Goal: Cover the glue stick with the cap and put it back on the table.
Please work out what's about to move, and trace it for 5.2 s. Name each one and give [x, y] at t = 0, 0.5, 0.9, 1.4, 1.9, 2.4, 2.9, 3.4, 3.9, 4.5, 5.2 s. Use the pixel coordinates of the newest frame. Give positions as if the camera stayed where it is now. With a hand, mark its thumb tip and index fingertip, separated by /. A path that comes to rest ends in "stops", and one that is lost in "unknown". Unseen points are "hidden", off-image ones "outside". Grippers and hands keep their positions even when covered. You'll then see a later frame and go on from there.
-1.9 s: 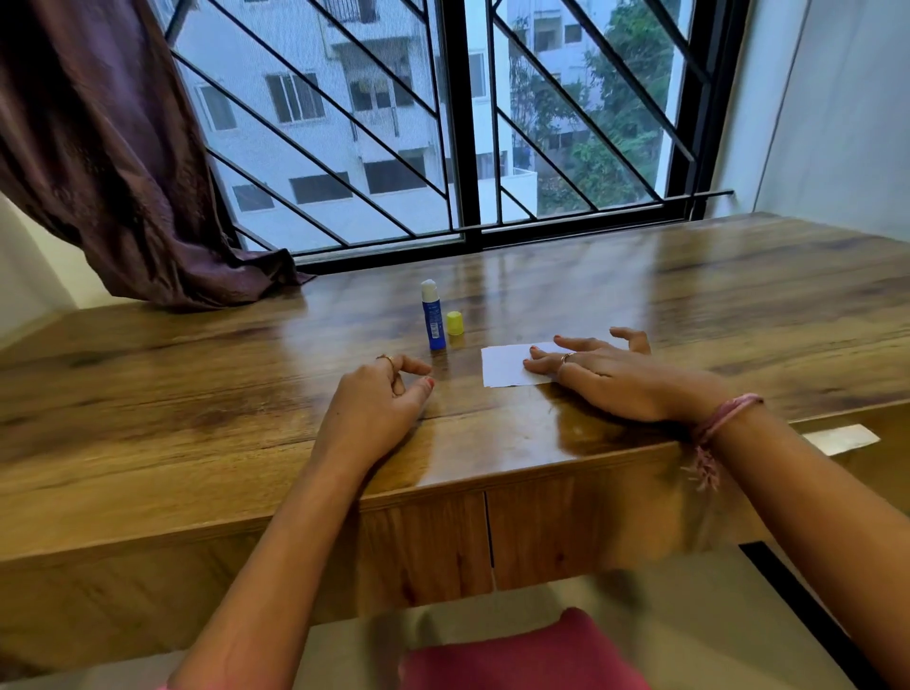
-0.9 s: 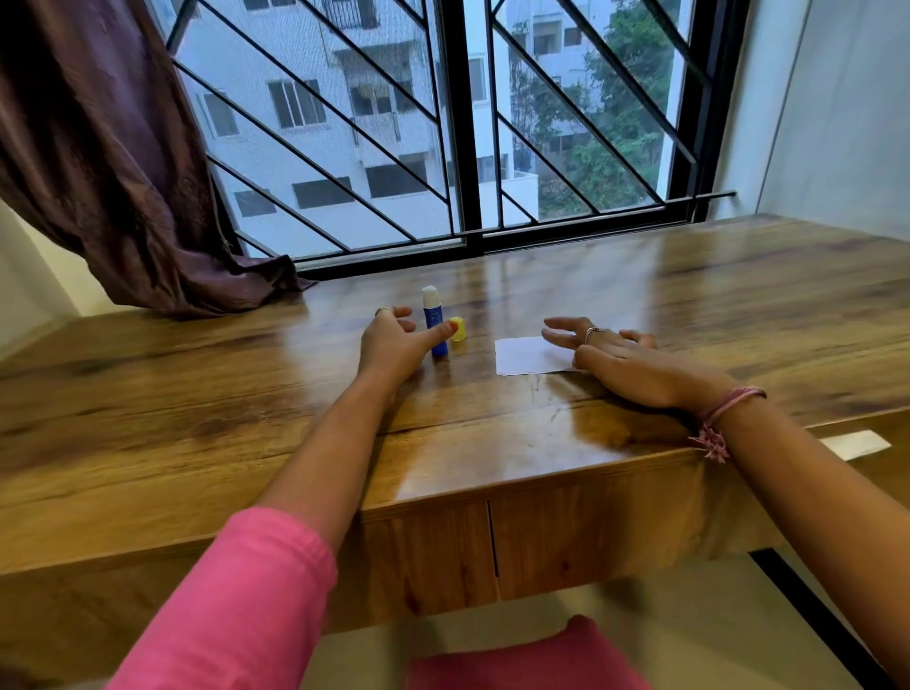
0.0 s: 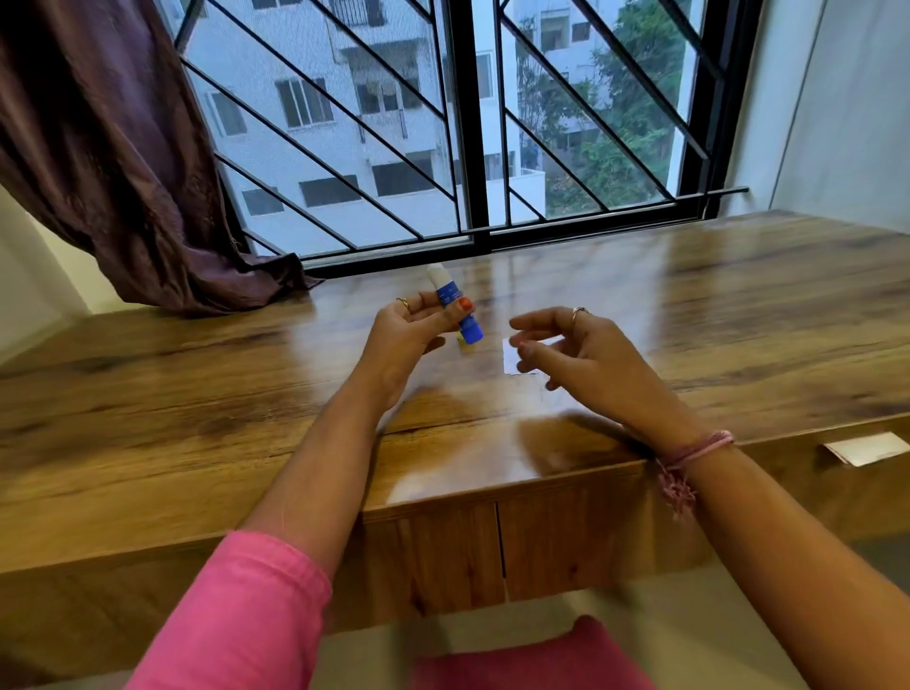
blue glue stick: [456, 304] [491, 327] [495, 341] [503, 344] [497, 341] [500, 346] [499, 347] stops
left hand: [463, 307]/[458, 297] [482, 334]/[504, 311] [488, 338]/[514, 318] [495, 338]/[517, 323] [487, 335]/[512, 318] [490, 338]/[519, 319] [490, 339]/[520, 320] [491, 338]/[519, 321] [489, 342]/[519, 326] [491, 343]/[521, 326] [484, 340]/[513, 322]
right hand: [520, 345]/[511, 327] [496, 370]/[481, 378] [492, 379]/[478, 387] [476, 392]/[507, 382] [483, 389]/[508, 378] [477, 398]/[503, 383] [478, 396]/[500, 382] [480, 395]/[497, 382] [479, 397]/[500, 382] [472, 397]/[506, 380] [481, 391]/[488, 376]

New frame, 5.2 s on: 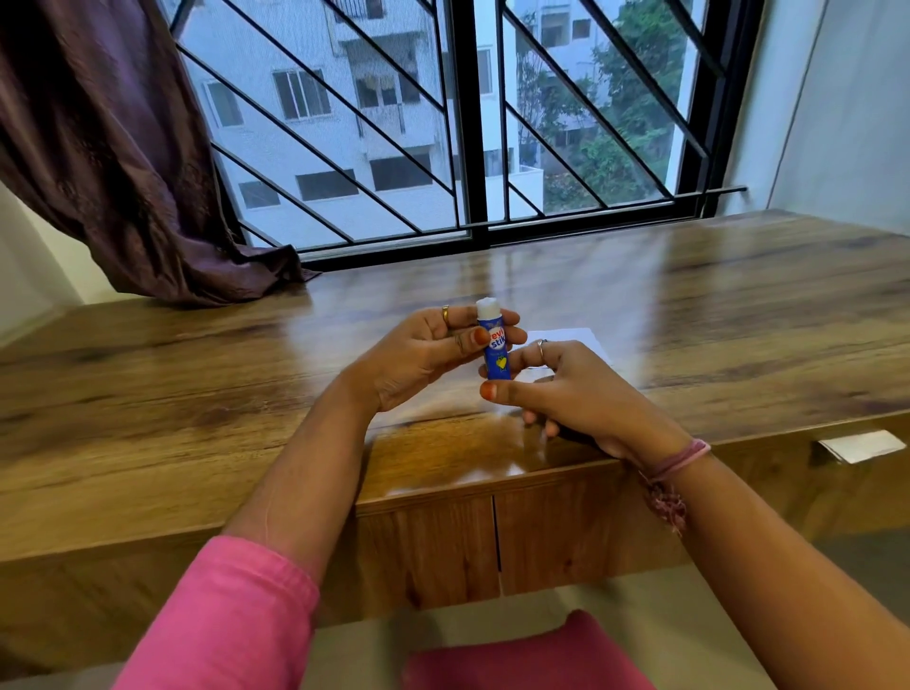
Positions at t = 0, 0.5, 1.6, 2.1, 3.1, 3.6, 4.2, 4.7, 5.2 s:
left hand: [483, 334]/[513, 316] [484, 332]/[514, 316] [488, 336]/[514, 319] [485, 336]/[514, 318] [484, 335]/[514, 317] [485, 336]/[515, 319] [492, 341]/[521, 323] [433, 292]/[440, 280] [465, 324]/[474, 312]

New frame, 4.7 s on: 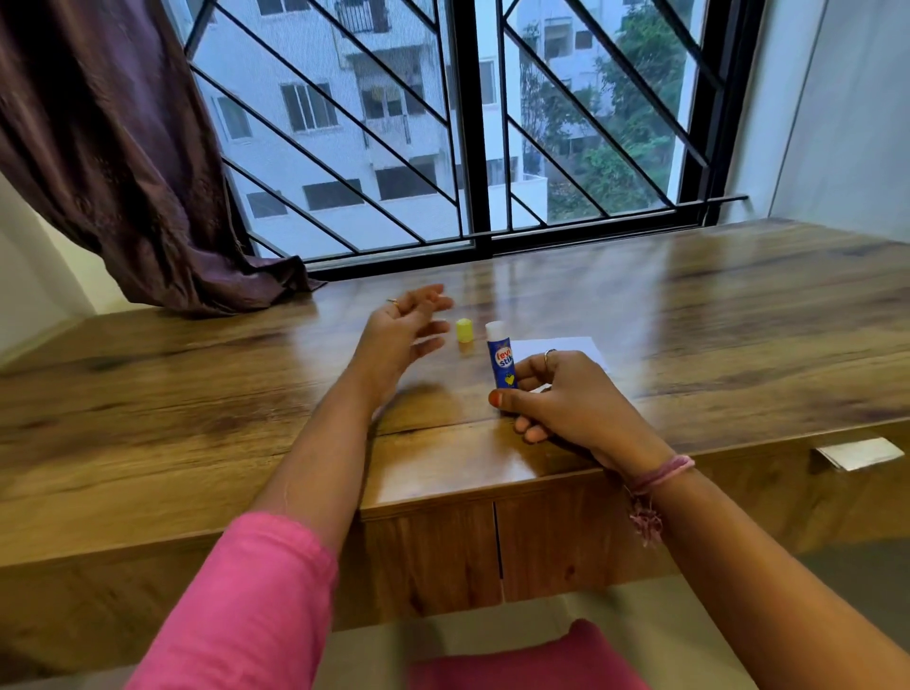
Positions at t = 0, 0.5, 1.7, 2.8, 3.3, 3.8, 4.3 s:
blue glue stick: [502, 360] [502, 359] [500, 360] [495, 369] [497, 359] [440, 326] [440, 329]
yellow glue cap: [465, 330] [460, 328] [491, 318] [492, 319] [495, 318] [436, 299] [437, 299]
white paper piece: [555, 346] [555, 346] [555, 346] [555, 346] [555, 346] [555, 346] [511, 355]
left hand: [436, 302]/[443, 291] [467, 333]/[477, 320] [506, 349]/[501, 322] [499, 345]/[502, 328] [499, 367]/[501, 348] [452, 335]/[437, 315] [452, 337]/[435, 315]
right hand: [490, 397]/[496, 384] [490, 394]/[496, 380] [486, 386]/[494, 374] [490, 411]/[476, 299] [494, 410]/[487, 289] [584, 347]/[543, 303] [553, 360]/[516, 328]

